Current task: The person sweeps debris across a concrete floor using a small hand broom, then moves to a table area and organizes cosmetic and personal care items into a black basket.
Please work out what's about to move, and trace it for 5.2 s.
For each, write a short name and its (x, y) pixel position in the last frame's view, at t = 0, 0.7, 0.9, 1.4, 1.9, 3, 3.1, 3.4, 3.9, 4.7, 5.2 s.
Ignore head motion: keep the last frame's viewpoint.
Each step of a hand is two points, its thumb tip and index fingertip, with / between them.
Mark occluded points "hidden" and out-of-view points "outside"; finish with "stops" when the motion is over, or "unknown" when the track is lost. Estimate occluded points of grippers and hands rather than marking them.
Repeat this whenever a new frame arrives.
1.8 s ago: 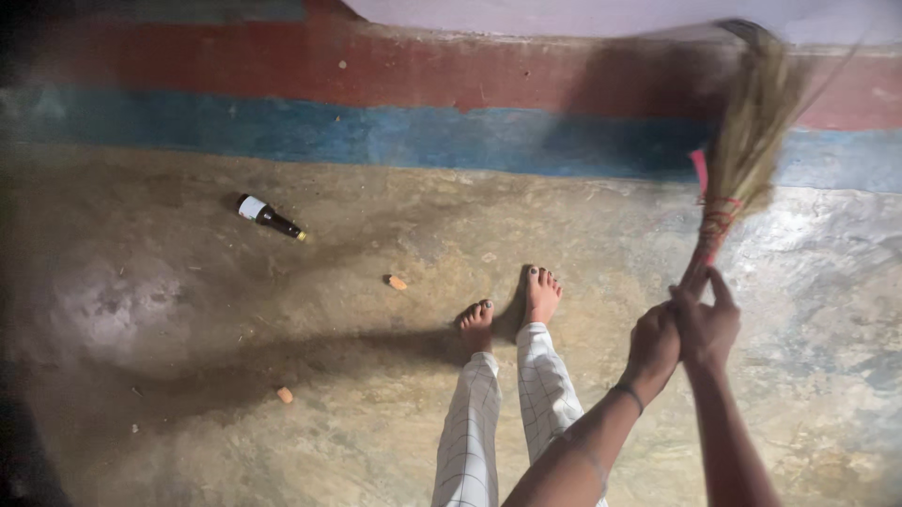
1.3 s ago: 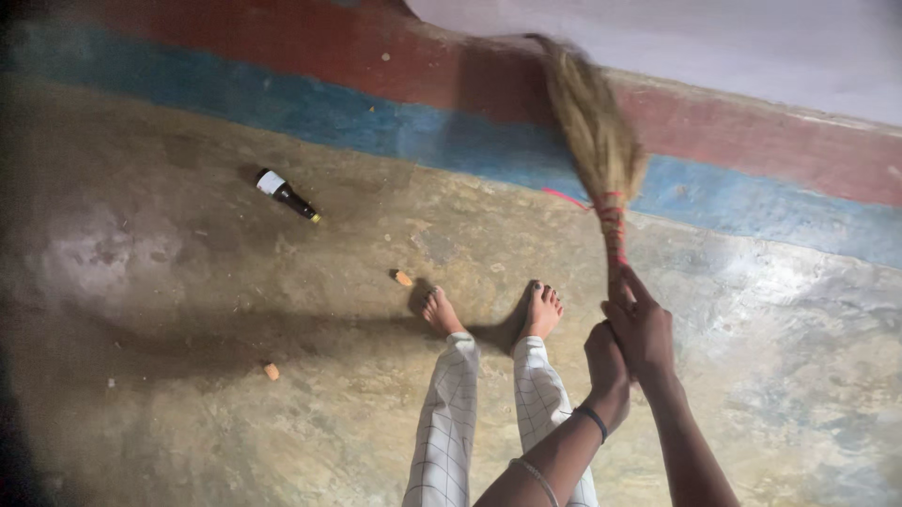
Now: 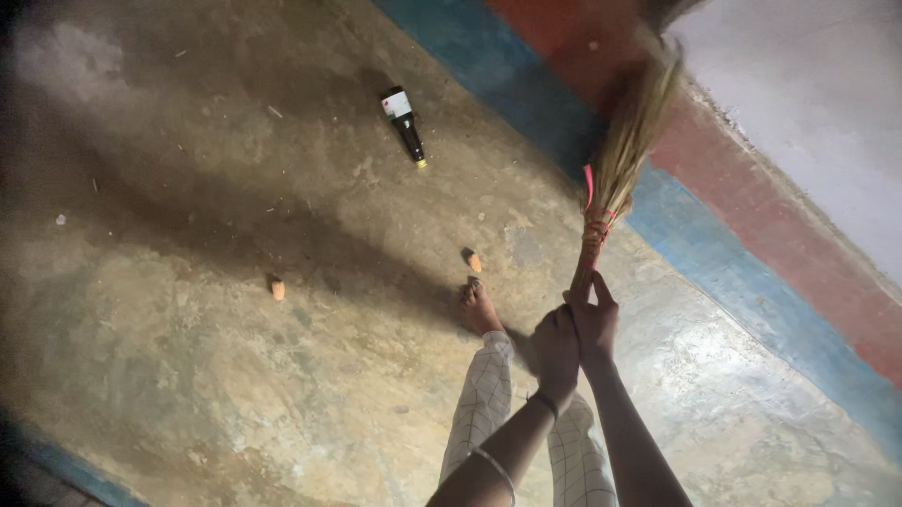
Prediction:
straw hand broom with red binding: (613, 190) (523, 212) (438, 166) (451, 224) (311, 113) (446, 268) (381, 224) (343, 244) (295, 167) (196, 238) (226, 171)
dark bottle with white label and yellow cap: (404, 124) (404, 124) (404, 124) (404, 124) (205, 87) hidden hidden hidden hidden outside outside
small orange debris chunk: (474, 262) (474, 262) (474, 262) (474, 262) hidden hidden hidden (348, 212) (283, 136) (175, 12) (175, 12)
left hand: (563, 305)/(572, 314) (487, 321)/(504, 330) (429, 273)/(447, 282) (413, 322)/(429, 330) (360, 251)/(375, 244) (477, 206)/(478, 182) (448, 181)/(451, 156) (457, 214)/(451, 191) (401, 159)/(409, 136) (249, 227)/(240, 205) (303, 133)/(306, 112)
right hand: (566, 292)/(583, 269) (504, 304)/(518, 281) (444, 258)/(447, 237) (454, 304)/(455, 291) (388, 225)/(390, 192) (501, 223)/(492, 220) (446, 189)/(437, 180) (440, 218)/(413, 210) (352, 153)/(351, 149) (259, 218)/(264, 212) (268, 137)/(267, 131)

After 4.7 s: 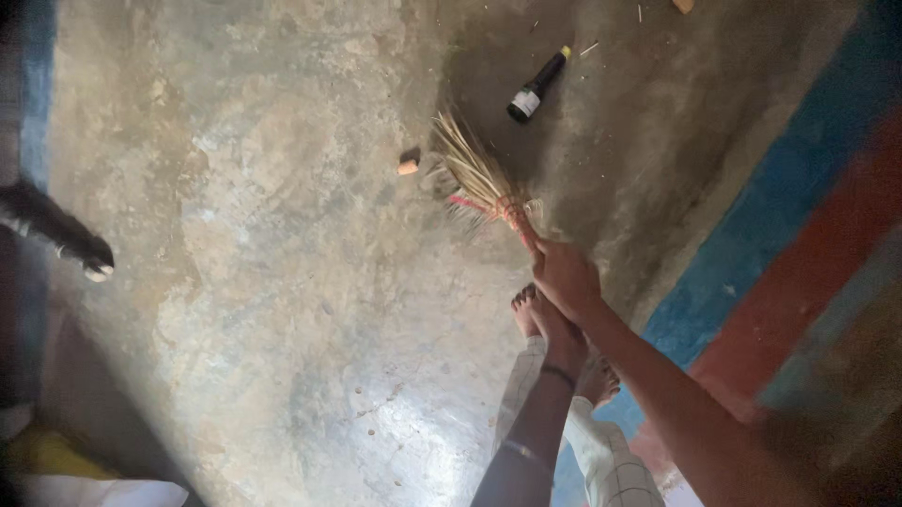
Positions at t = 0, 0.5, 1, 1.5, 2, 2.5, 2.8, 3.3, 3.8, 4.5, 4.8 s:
straw hand broom with red binding: (490, 190) (550, 166) (615, 228) (651, 133) (778, 145) (718, 215) (795, 159) (783, 308) (789, 471) (826, 484) outside
left hand: (529, 266)/(547, 250) (610, 249)/(631, 252) (686, 310)/(705, 308) (702, 259)/(717, 254) (694, 330)/(692, 310) (630, 266)/(609, 276) (677, 280)/(666, 285) (691, 352)/(670, 355) (672, 428)/(662, 420) (774, 449)/(745, 444) (851, 500)/(806, 482)
right hand: (534, 260)/(534, 247) (604, 229)/(603, 212) (669, 294)/(658, 275) (691, 248)/(688, 232) (723, 283)/(763, 263) (616, 261)/(632, 248) (647, 269)/(676, 258) (664, 336)/(683, 333) (693, 417)/(689, 426) (749, 434)/(754, 441) (824, 467)/(822, 467)

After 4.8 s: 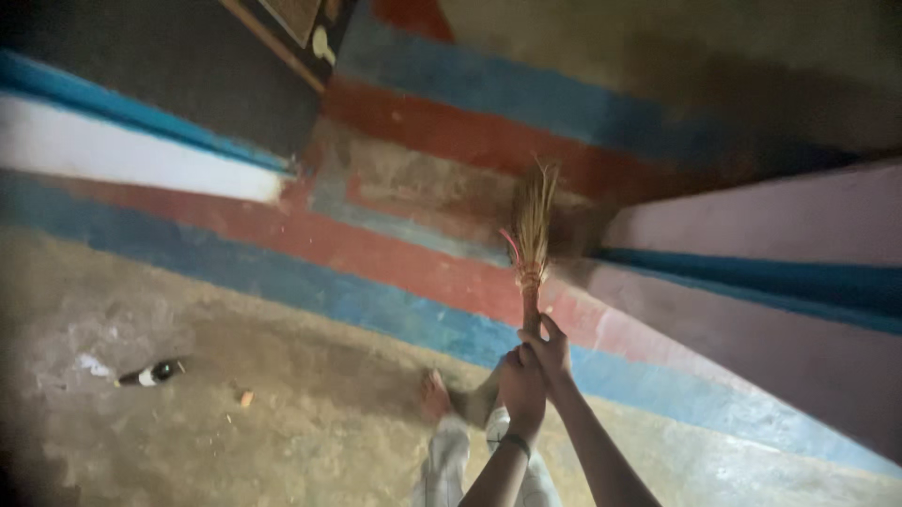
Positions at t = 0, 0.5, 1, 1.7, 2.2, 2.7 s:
straw hand broom with red binding: (531, 246) (529, 171) (543, 1) outside outside outside
left hand: (526, 344)/(531, 353) (525, 225)/(527, 265) (544, 79)/(542, 124) outside outside outside
right hand: (522, 327)/(530, 312) (525, 221)/(520, 240) (552, 70)/(550, 97) outside outside outside

